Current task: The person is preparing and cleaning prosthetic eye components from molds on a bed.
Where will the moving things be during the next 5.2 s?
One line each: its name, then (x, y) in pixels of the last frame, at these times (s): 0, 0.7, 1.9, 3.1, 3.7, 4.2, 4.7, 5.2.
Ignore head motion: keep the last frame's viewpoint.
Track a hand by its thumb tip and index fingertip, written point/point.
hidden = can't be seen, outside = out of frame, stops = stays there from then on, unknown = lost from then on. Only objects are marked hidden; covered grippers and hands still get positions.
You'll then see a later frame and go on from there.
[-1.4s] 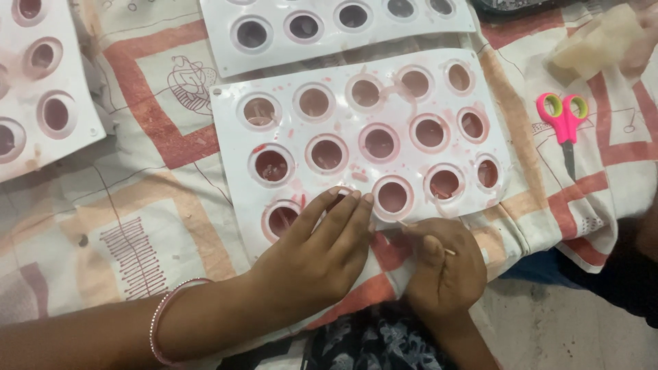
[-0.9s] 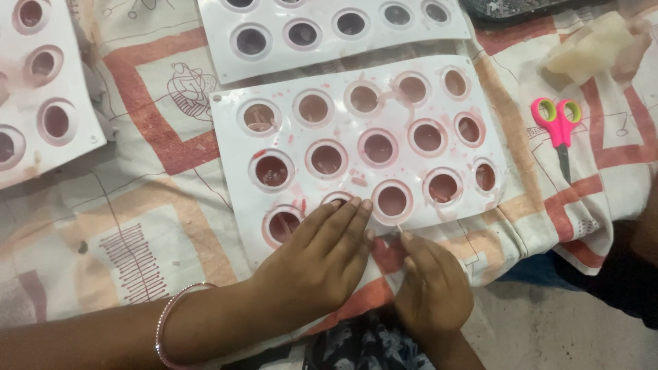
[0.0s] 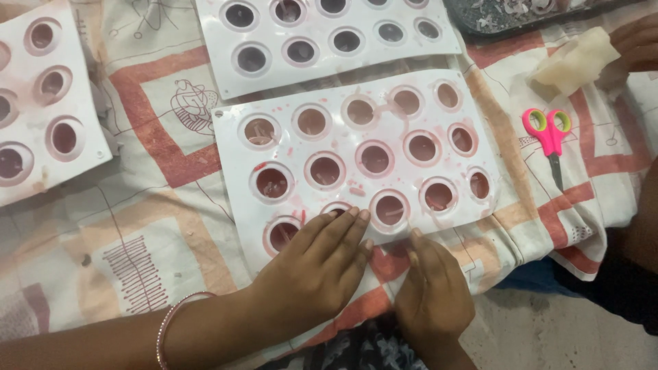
thin wooden toothpick: hidden (421, 246) (427, 227) (425, 201) (420, 201) (414, 167) (400, 193) (406, 255)
right hand: (416, 253)/(418, 237) (415, 250)/(418, 235) (417, 220)/(420, 206) (416, 201)/(412, 194) (415, 198)/(409, 193) (407, 168)/(404, 187) (393, 201)/(392, 204) (391, 254)/(392, 238)

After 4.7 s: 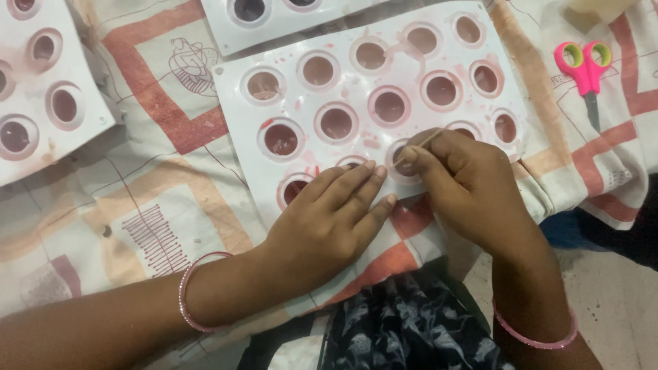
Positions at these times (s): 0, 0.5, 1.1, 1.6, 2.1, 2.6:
white silicone mold with pink-stained cavities: (374, 112) (374, 112) (374, 112) (374, 112) (376, 112) (432, 24)
thin wooden toothpick: (416, 148) (424, 214) (481, 194) (581, 151) (537, 108) hidden
left hand: (369, 224)/(386, 193) (369, 235)/(385, 193) (367, 232)/(383, 192) (275, 116)/(254, 82) (250, 99)/(264, 122) outside
right hand: (409, 158)/(408, 161) (408, 215)/(409, 197) (484, 171)/(490, 160) (592, 145)/(574, 146) (531, 113)/(511, 111) (551, 25)/(541, 50)

